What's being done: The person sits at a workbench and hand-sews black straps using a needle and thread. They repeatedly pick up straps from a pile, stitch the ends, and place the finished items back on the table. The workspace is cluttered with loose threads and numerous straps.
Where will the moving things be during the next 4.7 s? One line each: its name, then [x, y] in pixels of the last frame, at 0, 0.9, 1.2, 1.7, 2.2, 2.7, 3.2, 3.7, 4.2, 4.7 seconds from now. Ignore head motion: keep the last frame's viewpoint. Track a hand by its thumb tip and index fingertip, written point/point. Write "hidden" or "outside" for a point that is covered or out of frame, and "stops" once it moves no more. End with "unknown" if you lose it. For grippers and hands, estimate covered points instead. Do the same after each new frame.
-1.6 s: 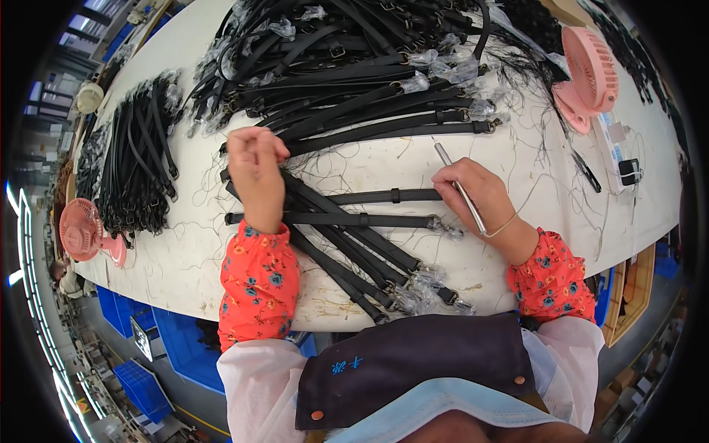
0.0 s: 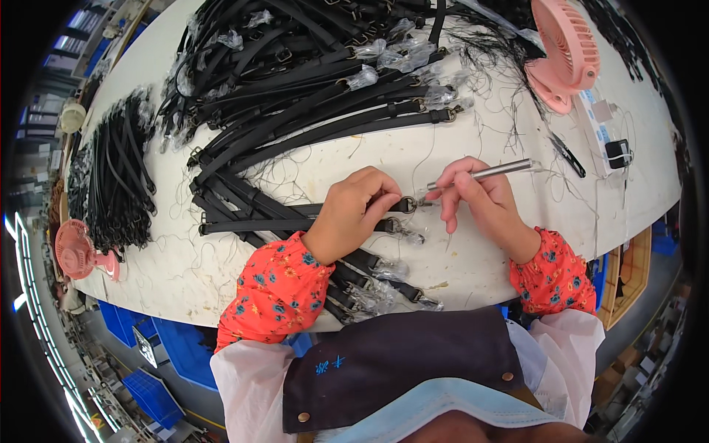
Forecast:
silver corded thread-burning pen: [487, 173] [461, 194] [462, 193] [473, 185] [481, 172] [461, 190] stops
left hand: [392, 199]/[395, 196] [384, 190]/[385, 189] [380, 188]/[381, 182] [384, 206]/[385, 201] [398, 217]/[407, 200] [390, 201]/[389, 200] [391, 200]/[390, 200] [391, 202]/[393, 192] [392, 202]/[392, 199] [392, 201]/[392, 198]
right hand: [458, 176]/[436, 184] [430, 199]/[414, 202] [432, 197]/[416, 202] [446, 186]/[427, 180] [461, 167]/[435, 168] [435, 194]/[419, 207] stops

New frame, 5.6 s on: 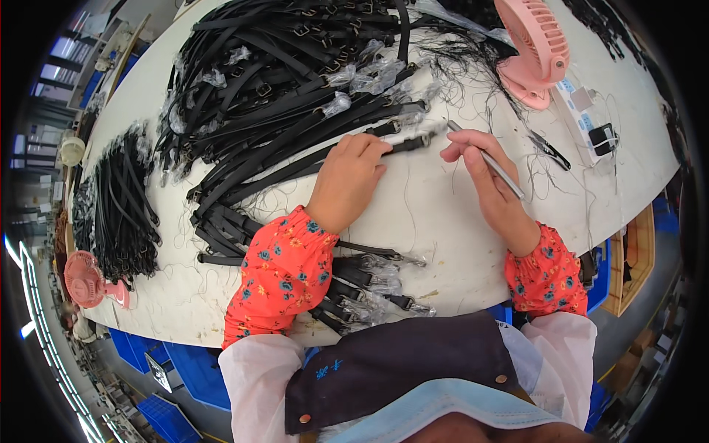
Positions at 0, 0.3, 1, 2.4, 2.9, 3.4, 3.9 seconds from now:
silver corded thread-burning pen: [487, 161] [447, 187] [439, 199] [450, 183] [452, 181] [451, 182] [459, 179]
black strap with metal clasps: [312, 169] [311, 196] stops
left hand: [381, 172]/[389, 150] [359, 210]/[365, 187] [326, 208]/[329, 186] [389, 199]/[388, 192] [390, 205]/[392, 196] [390, 207]/[386, 201] [386, 206]/[386, 194]
right hand: [468, 151]/[450, 138] [430, 194]/[422, 176] [427, 207]/[417, 190] [426, 191]/[416, 208] [429, 187]/[415, 201] [427, 189]/[414, 199] [435, 185]/[421, 187]

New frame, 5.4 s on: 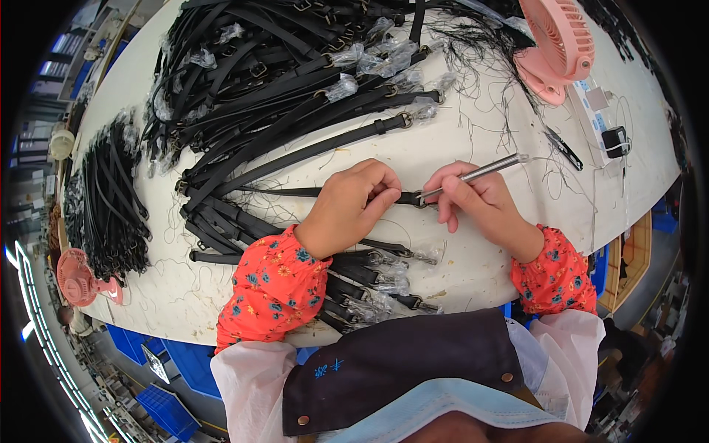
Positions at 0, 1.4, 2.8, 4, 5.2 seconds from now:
black strap with metal clasps: [307, 193] [306, 193] [308, 193] [304, 207] [304, 207]
black strap with metal clasps: [297, 156] [297, 156] [297, 156] [297, 156] [305, 194]
left hand: [394, 195]/[394, 190] [390, 217]/[386, 205] [393, 213]/[395, 210] [378, 216]/[387, 202] [393, 198]/[394, 194]
right hand: [447, 176]/[430, 194] [438, 188]/[424, 199] unknown

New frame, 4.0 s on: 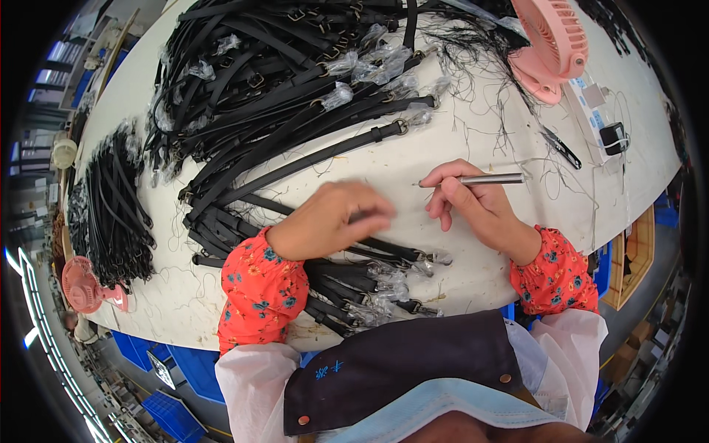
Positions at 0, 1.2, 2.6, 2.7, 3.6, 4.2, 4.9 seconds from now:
black strap with metal clasps: [295, 165] [306, 202] [305, 202] [306, 202] [308, 203] [310, 204] [309, 211]
left hand: [377, 222]/[386, 208] [392, 203]/[393, 199] [391, 214]/[388, 211] [391, 214]/[389, 211] [385, 208]/[391, 198] [402, 216]/[406, 189] [399, 206]/[403, 200]
right hand: [447, 181]/[426, 184] [441, 181]/[432, 211] unknown

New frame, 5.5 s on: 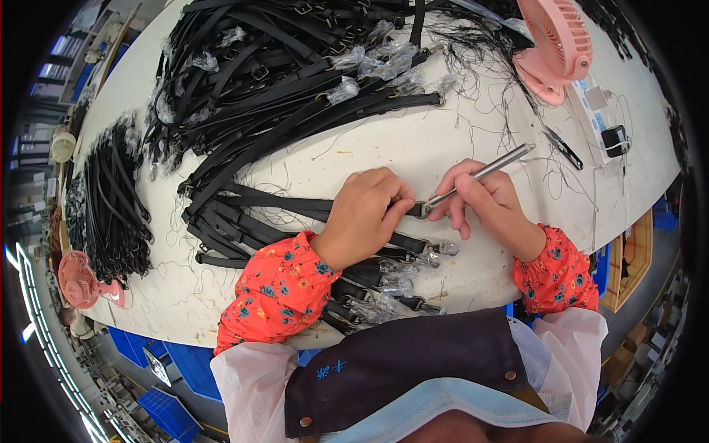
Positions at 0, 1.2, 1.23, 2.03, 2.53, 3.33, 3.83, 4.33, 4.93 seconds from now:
silver corded thread-burning pen: [480, 174] [466, 182] [466, 182] [469, 177] [470, 180] [467, 182] hidden hidden [463, 197]
black strap with metal clasps: [311, 204] [308, 202] [308, 202] [311, 188] [309, 201] stops
left hand: [406, 205]/[402, 201] [391, 219]/[387, 215] [391, 219]/[387, 215] [388, 209]/[395, 203] [391, 209]/[390, 203] [393, 205]/[392, 201] [393, 205]/[391, 202] [393, 205]/[391, 202] [381, 195]/[383, 192]
right hand: [461, 175]/[440, 194] [439, 186]/[422, 199] [439, 186]/[422, 199] [445, 178]/[426, 189] [442, 184]/[424, 196] [439, 187]/[422, 201] unknown

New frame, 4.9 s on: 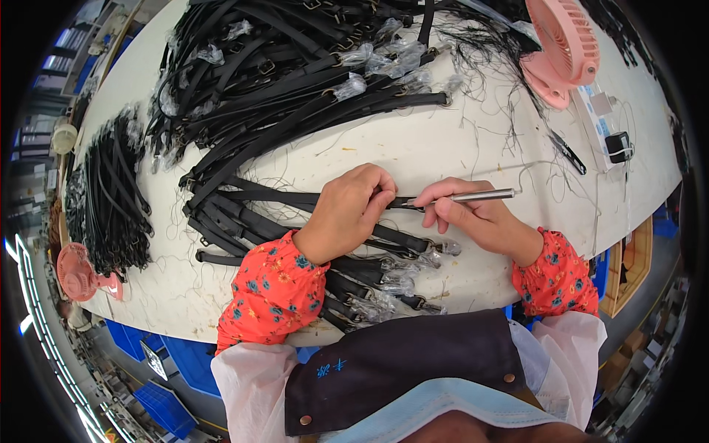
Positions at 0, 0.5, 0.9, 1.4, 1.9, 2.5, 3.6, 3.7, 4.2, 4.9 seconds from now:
silver corded thread-burning pen: [468, 197] [459, 203] [459, 203] [459, 204] [442, 208] [449, 211] [454, 204] [454, 207] [452, 216] [451, 220]
black strap with metal clasps: [309, 198] [307, 198] [308, 197] [308, 197] [309, 198] [319, 192] [309, 196] [311, 199] [303, 200] [334, 202]
left hand: [385, 193]/[387, 190] [388, 194]/[386, 190] [387, 195]/[386, 191] [386, 193]/[384, 190] [385, 186]/[385, 187] [211, 119]/[217, 125] [390, 201]/[388, 173] [394, 208]/[394, 176] [386, 190]/[389, 188] [342, 159]/[342, 130]
right hand: [438, 204]/[418, 206] [433, 211]/[414, 208] [432, 212]/[414, 209] [433, 212]/[414, 208] [424, 211]/[413, 195] [433, 204]/[421, 198] [429, 205]/[427, 189] [430, 210]/[426, 190] [426, 213]/[423, 201] [425, 218]/[422, 208]

